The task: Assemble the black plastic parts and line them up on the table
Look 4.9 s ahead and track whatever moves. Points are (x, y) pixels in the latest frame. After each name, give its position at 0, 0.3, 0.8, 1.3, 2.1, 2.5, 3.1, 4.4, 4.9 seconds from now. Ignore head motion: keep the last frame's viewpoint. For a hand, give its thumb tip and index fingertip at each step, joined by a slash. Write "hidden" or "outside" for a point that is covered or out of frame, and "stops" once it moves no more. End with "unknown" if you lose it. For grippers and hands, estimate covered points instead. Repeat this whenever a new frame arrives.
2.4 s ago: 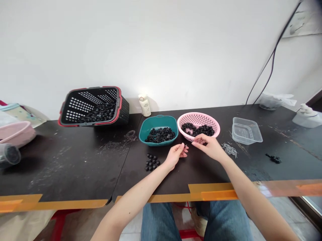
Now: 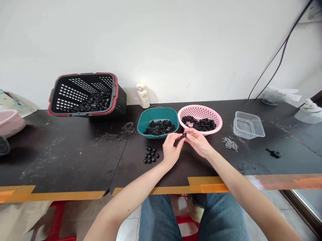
left hand: (183, 140)/(183, 135) (184, 141)/(182, 138) (184, 140)/(182, 138) (184, 141)/(182, 138) (187, 141)/(181, 142) (186, 141)/(181, 145) (187, 141)/(182, 134) (186, 141)/(183, 130) (187, 143)/(186, 136)

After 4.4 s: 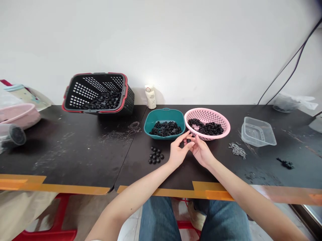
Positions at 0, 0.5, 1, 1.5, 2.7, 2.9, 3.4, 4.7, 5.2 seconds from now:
small black plastic piece: (188, 141) (192, 141) (193, 144) (193, 147) (190, 145) (190, 146) (191, 146) (180, 155) hidden
round black plastic cap: (189, 141) (192, 141) (193, 144) (194, 146) (191, 145) (191, 146) (191, 146) (181, 155) hidden
left hand: (193, 143)/(190, 132) (194, 146)/(193, 139) (193, 148)/(192, 147) (193, 150)/(193, 150) (191, 139)/(187, 154) (193, 141)/(185, 156) (192, 141)/(184, 152) (184, 154)/(178, 159) (205, 129)/(198, 131)
right hand: (195, 138)/(188, 138) (194, 139)/(195, 137) (191, 148)/(186, 136) (187, 151)/(184, 141) (191, 149)/(190, 144) (191, 151)/(188, 145) (190, 149)/(189, 148) (178, 157)/(177, 156) (223, 125)/(220, 122)

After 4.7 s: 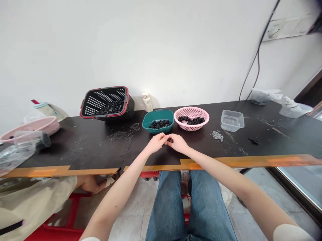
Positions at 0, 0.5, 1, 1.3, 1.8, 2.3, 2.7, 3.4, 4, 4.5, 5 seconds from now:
left hand: (169, 136)/(166, 142) (187, 120)/(184, 124) (184, 124)/(183, 124) (184, 124)/(182, 122) (185, 124)/(181, 121) unknown
right hand: (167, 142)/(166, 141) (199, 115)/(198, 113) (180, 111)/(179, 111) (181, 120)/(179, 120) (185, 116)/(184, 118) (197, 106)/(194, 107) (173, 126)/(173, 124) (167, 132)/(170, 127) (166, 130)/(170, 127) (166, 129)/(170, 127) (167, 127)/(171, 125)

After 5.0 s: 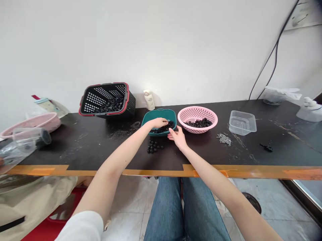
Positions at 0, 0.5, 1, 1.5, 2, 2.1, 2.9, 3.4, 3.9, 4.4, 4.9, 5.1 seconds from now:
small black plastic piece: hidden hidden hidden hidden hidden hidden (165, 127) (168, 126) (181, 135) stops
small metal pin: hidden hidden hidden hidden hidden hidden hidden (194, 136) (186, 127) (180, 133) (181, 132) (182, 131)
left hand: (168, 123)/(168, 124) (161, 146)/(163, 144) (173, 155)/(171, 144) (163, 122)/(162, 121) (169, 127)/(167, 127) (168, 127)/(166, 128) (166, 129)/(167, 129) (169, 128)/(167, 128) (180, 132)/(184, 137) (177, 131)/(182, 137) (180, 131)/(181, 136) (181, 131)/(181, 134)
right hand: (170, 129)/(174, 126) (175, 129)/(177, 126) (220, 135)/(219, 134) (218, 136)/(219, 137) (221, 135)/(218, 136) (221, 135)/(218, 136) (228, 135)/(224, 134) (195, 136)/(195, 134) (188, 128)/(192, 128) (182, 133)/(186, 135) (184, 133)/(184, 134) (184, 132)/(184, 132)

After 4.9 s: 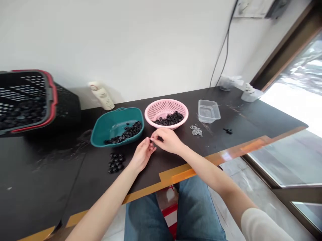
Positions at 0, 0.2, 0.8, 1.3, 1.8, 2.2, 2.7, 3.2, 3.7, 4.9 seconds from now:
small black plastic piece: (151, 141) (151, 140) (149, 139) (148, 138) (153, 138) (153, 141) (148, 142) (142, 141) (145, 142) (146, 143)
round black plastic cap: hidden hidden hidden hidden hidden hidden (151, 128) (148, 136) (146, 139) (147, 142)
left hand: (150, 138)/(153, 142) (150, 138)/(152, 139) (149, 137)/(151, 136) (147, 135)/(151, 135) (151, 139)/(153, 136) (150, 140)/(153, 139) (147, 143)/(148, 141) (144, 143)/(142, 141) (147, 143)/(146, 140) (149, 146)/(146, 147)
right hand: (154, 139)/(155, 141) (154, 138)/(155, 139) (156, 135)/(157, 137) (154, 139)/(153, 137) (165, 111)/(162, 107) (166, 122)/(166, 122) (153, 127)/(151, 124) (150, 136)/(146, 135) (149, 139)/(146, 138) (149, 142)/(146, 139)

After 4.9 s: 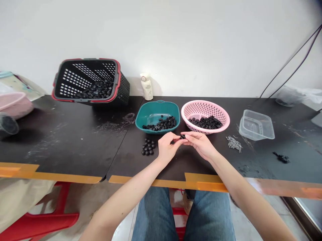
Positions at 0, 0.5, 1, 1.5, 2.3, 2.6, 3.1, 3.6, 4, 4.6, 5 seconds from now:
round black plastic cap: (183, 137) (183, 137) (184, 135) (185, 136) (186, 137) (185, 137) (183, 137) (185, 143) hidden hidden hidden
left hand: (185, 140)/(180, 140) (185, 140)/(178, 147) (185, 139)/(181, 144) (185, 140)/(183, 146) (188, 142)/(190, 135) (186, 141)/(188, 139) (186, 142)/(184, 144) (186, 147)/(187, 145) (183, 140)/(184, 144) (163, 149)/(159, 152) (167, 151)/(165, 153)
right hand: (186, 137)/(182, 133) (186, 137)/(182, 134) (187, 134)/(183, 133) (188, 135)/(184, 133) (189, 136)/(185, 136) (187, 141)/(182, 134) (183, 142)/(180, 130) (181, 146)/(173, 143) (185, 140)/(179, 135) (177, 150)/(172, 149) (179, 146)/(175, 146)

